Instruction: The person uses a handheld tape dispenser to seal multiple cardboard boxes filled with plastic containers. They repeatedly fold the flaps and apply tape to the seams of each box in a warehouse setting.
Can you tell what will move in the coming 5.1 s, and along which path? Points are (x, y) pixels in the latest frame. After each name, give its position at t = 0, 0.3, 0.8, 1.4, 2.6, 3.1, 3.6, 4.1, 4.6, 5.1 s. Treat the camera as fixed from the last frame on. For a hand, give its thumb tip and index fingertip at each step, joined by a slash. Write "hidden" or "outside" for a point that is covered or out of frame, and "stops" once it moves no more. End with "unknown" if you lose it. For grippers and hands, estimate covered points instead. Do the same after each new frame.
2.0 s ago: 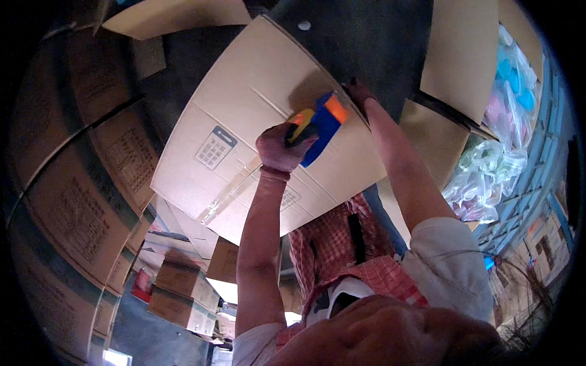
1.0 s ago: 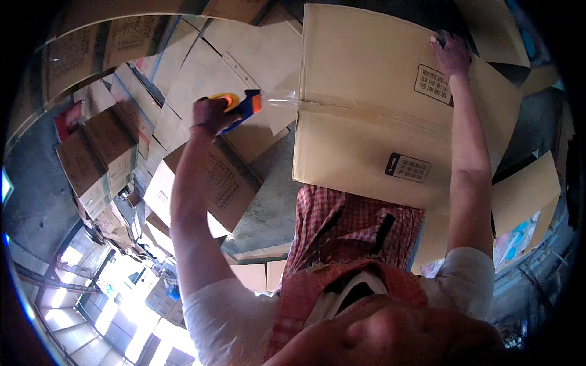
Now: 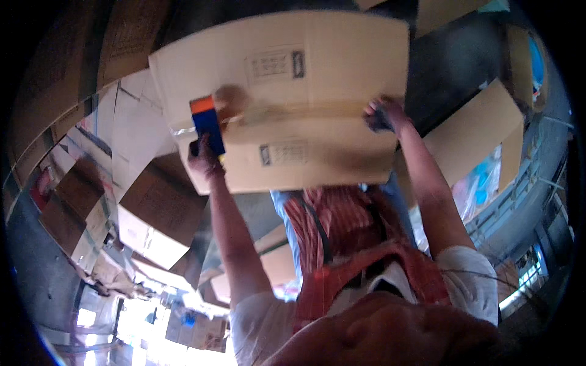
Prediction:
blue and orange tape dispenser: (208, 126) (202, 126) (312, 101) (310, 112) outside outside outside outside hidden outside
large cardboard box: (288, 108) (298, 105) (296, 112) (323, 48) stops
large cardboard box of pink and green containers: (440, 11) (440, 11) (440, 11) hidden outside outside outside outside outside outside
left hand: (204, 137)/(205, 140) (202, 134)/(202, 136) (302, 113)/(301, 115) (307, 119)/(308, 123) outside outside outside outside unknown
right hand: (368, 96)/(366, 102) (394, 29)/(402, 21) (395, 38)/(397, 34) outside unknown

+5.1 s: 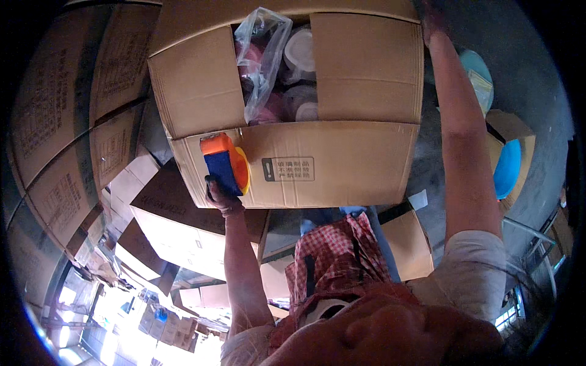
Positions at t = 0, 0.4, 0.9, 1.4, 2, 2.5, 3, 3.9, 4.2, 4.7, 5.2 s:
blue and orange tape dispenser: (225, 165) (219, 180) (280, 140) (293, 137) (384, 128) (393, 126) (134, 172) (173, 187) (234, 176) (445, 229) (420, 269)
large cardboard box of pink and green containers: (288, 105) (287, 122) (289, 116) (298, 113) (298, 113) (298, 113) (298, 113) (324, 122) (383, 148) (371, 284) (371, 284)
large cardboard box of blue and pink containers: (406, 242) (406, 242) (406, 242) (406, 242) (406, 242) (406, 242) (406, 242) (406, 242) (406, 242) (397, 276) (399, 278)
left hand: (211, 181)/(218, 178) (208, 197)/(208, 181) (258, 154)/(255, 142) (280, 142)/(270, 131) (386, 130)/(364, 114) (395, 136)/(370, 118) (135, 185)/(125, 173) (163, 183)/(169, 186) (224, 179)/(220, 177) (449, 232)/(450, 225) (425, 269)/(426, 266)
right hand: (428, 1)/(427, 5) (426, 53)/(417, 45) (389, 110)/(400, 85) (326, 112)/(319, 114) (405, 118)/(404, 120) (410, 114)/(404, 107) (362, 107)/(378, 87) (279, 117)/(285, 90) (404, 193)/(411, 185) (376, 256)/(374, 252) (352, 259)/(349, 253)

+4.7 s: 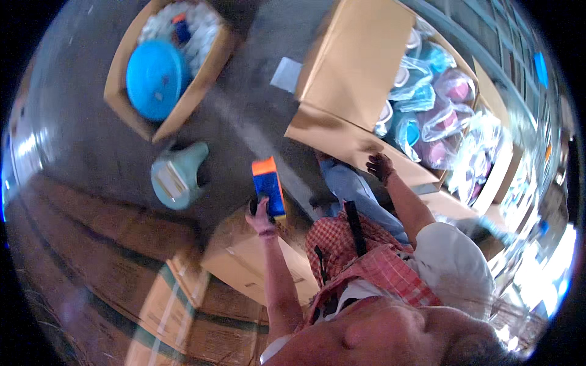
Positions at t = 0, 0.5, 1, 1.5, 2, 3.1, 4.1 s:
blue and orange tape dispenser: (268, 188) (362, 93) (350, 95) (300, 54) (279, 37) (297, 42) (336, 16)
large cardboard box of blue and pink containers: (398, 96) (391, 85) (386, 85) (346, 81) (342, 79) (336, 89) (357, 90)
left hand: (264, 204)/(259, 203) (354, 96)/(349, 94) (342, 95)/(338, 93) (293, 53)/(289, 49) (277, 34)/(269, 31) (291, 33)/(289, 30) (314, 5)/outside
right hand: (373, 149)/(369, 152) (394, 153)/(389, 155) (384, 165)/(381, 165) (285, 144)/(279, 145) (332, 192)/(324, 182) (335, 198)/(336, 195) (363, 153)/(358, 148)

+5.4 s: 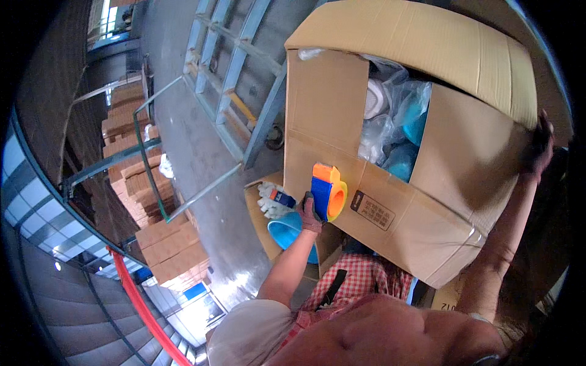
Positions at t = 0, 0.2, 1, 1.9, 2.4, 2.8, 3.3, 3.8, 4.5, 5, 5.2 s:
blue and orange tape dispenser: (328, 192) (334, 182) (332, 183) (407, 169) (482, 212) (489, 212) (294, 135) (322, 118) (336, 208) (355, 242) (349, 249)
large cardboard box of blue and pink containers: (403, 146) (409, 135) (416, 159) (441, 164) (441, 164) (441, 164) (441, 164) (441, 164) (468, 164) (467, 170) (442, 174)
left hand: (308, 197)/(310, 192) (313, 187)/(315, 185) (310, 186)/(315, 180) (392, 169)/(389, 158) (477, 212)/(475, 187) (485, 217)/(483, 188) (285, 153)/(282, 128) (335, 134)/(329, 125) (322, 206)/(316, 196) (346, 241)/(342, 236) (339, 250)/(334, 246)
right hand: (543, 120)/(540, 109) (536, 93)/(531, 92) (502, 206)/(519, 186) (445, 163)/(439, 163) (500, 203)/(497, 205) (513, 197)/(505, 195) (521, 205)/(537, 198) (450, 159)/(475, 143) (499, 225)/(522, 214) (490, 274)/(488, 274) (446, 285)/(447, 285)

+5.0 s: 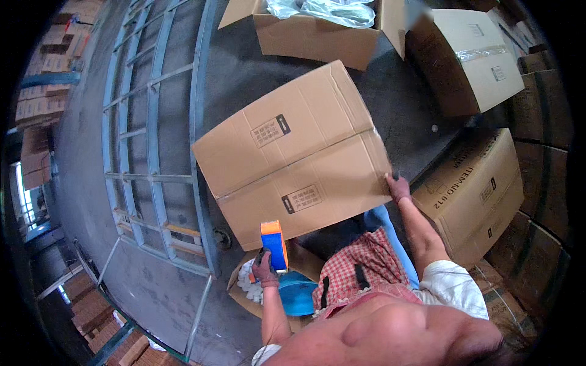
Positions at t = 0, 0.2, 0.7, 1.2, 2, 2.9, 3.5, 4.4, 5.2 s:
blue and orange tape dispenser: (274, 247) (270, 251) (320, 148) (327, 103) (345, 3) (239, 52) (251, 5) outside outside
large cardboard box of blue and pink containers: (293, 157) (292, 174) (270, 178) stops
large cardboard box of green and mauve containers: (316, 23) (316, 23) (316, 23) (333, 6) outside outside outside (329, 1) (329, 1)
left hand: (267, 250)/(265, 250) (263, 255)/(261, 256) (312, 155)/(311, 156) (324, 105)/(318, 109) (337, 1)/(335, 5) (237, 48)/(239, 54) (237, 3)/(244, 8) outside outside
right hand: (387, 177)/(394, 178) (376, 217)/(383, 218) (381, 77)/(382, 78) (387, 46)/(382, 50) (430, 54)/(428, 63) outside outside outside outside

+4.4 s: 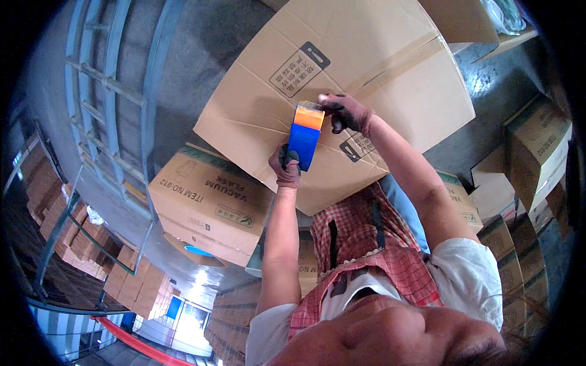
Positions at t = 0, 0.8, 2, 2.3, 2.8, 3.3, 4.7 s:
blue and orange tape dispenser: (305, 135) (395, 77) (249, 190) (265, 185) (270, 152) (265, 146) (354, 87)
large cardboard box of green and mauve containers: (339, 96) (339, 96) (339, 96) (336, 105) (326, 87) (328, 104) (325, 104)
left hand: (293, 156)/(291, 146) (388, 90)/(377, 77) (253, 196)/(243, 191) (261, 176)/(259, 179) (267, 164)/(268, 163) (254, 151)/(258, 149) (349, 89)/(340, 86)
right hand: (323, 100)/(321, 109) (432, 40)/(433, 41) (326, 105)/(327, 77) (315, 108)/(315, 79) (435, 70)/(449, 66) (439, 122)/(442, 124) (480, 15)/(480, 17)

